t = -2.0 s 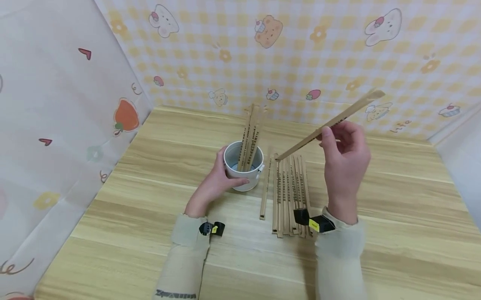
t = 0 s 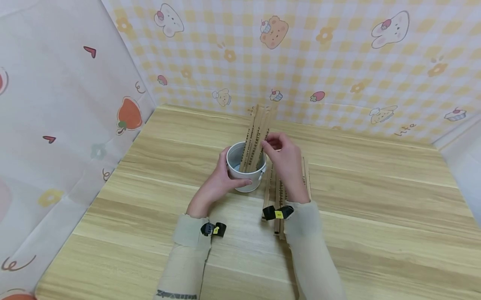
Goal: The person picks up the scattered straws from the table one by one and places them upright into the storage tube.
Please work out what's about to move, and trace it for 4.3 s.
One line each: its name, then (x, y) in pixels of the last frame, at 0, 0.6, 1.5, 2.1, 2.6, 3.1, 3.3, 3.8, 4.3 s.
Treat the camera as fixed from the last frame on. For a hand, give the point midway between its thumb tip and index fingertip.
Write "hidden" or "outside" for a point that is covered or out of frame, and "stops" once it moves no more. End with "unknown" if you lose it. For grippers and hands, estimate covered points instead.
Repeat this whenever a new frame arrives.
brown paper-wrapped straw: (310, 196) (310, 196) (310, 196) (310, 196) (309, 195) (309, 194) (310, 194) (311, 194) (315, 177)
right hand: (261, 140) (265, 140) (306, 150) (310, 164) (306, 176) (304, 178) (305, 177) (306, 181) (314, 166)

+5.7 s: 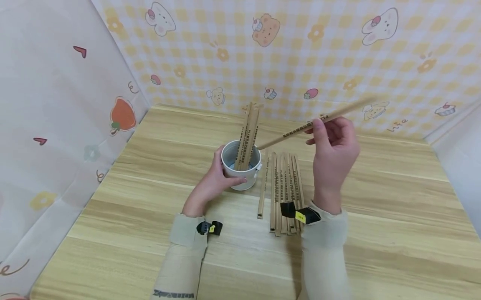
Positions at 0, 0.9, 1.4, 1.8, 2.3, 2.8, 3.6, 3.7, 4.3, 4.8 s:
brown paper-wrapped straw: (316, 124) (265, 138) (259, 137) (256, 138) stops
right hand: (315, 117) (264, 131) (255, 137) (253, 139) (261, 136) (289, 142) (297, 169) (297, 171) (300, 177) (305, 172)

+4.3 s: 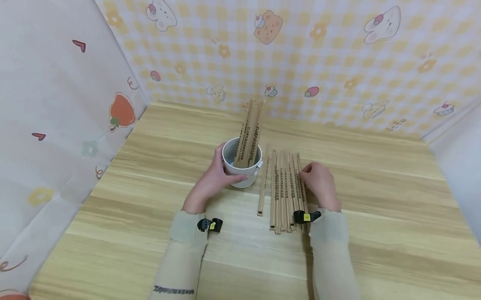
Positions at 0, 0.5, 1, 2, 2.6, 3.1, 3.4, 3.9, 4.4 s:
brown paper-wrapped straw: (303, 189) (307, 183) (311, 153) (322, 119) (297, 121) (270, 131) (263, 135) (257, 134) (257, 134)
right hand: (300, 175) (305, 170) (311, 151) (325, 116) (301, 115) (274, 122) (266, 126) (258, 133) (270, 136)

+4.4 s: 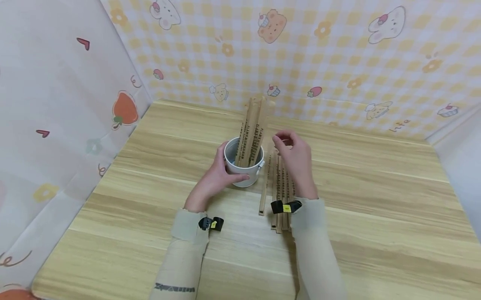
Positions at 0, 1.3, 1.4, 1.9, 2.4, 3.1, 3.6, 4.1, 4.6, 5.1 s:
brown paper-wrapped straw: hidden (300, 188) (300, 188) (302, 185) (307, 171) (315, 149) (325, 134) (328, 120) (304, 123) (271, 136)
right hand: (273, 135) (299, 166) (298, 169) (298, 171) (303, 161) (314, 145) (332, 127) (333, 120) (309, 119) (276, 127)

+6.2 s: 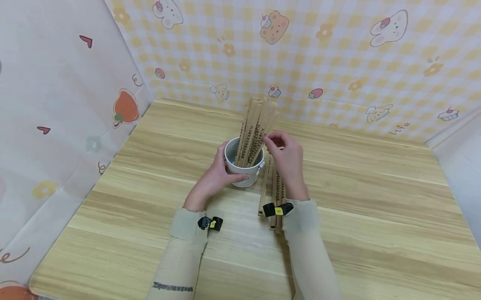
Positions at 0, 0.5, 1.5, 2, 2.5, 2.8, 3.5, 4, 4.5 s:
brown paper-wrapped straw: (298, 189) (298, 189) (298, 189) (298, 189) (294, 189) (294, 187) (305, 156) (320, 137) (331, 125)
right hand: (263, 137) (281, 137) (292, 158) (288, 167) (288, 170) (289, 169) (306, 139) (326, 126) (334, 120)

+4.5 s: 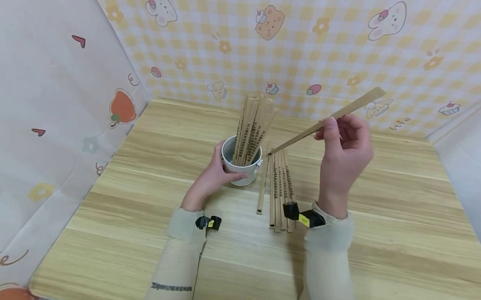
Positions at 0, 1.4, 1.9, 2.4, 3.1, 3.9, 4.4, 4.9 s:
brown paper-wrapped straw: (325, 122) (270, 136) (264, 137) stops
right hand: (330, 117) (277, 125) (266, 131) (262, 135) (286, 132) (288, 158) (287, 169) (287, 170)

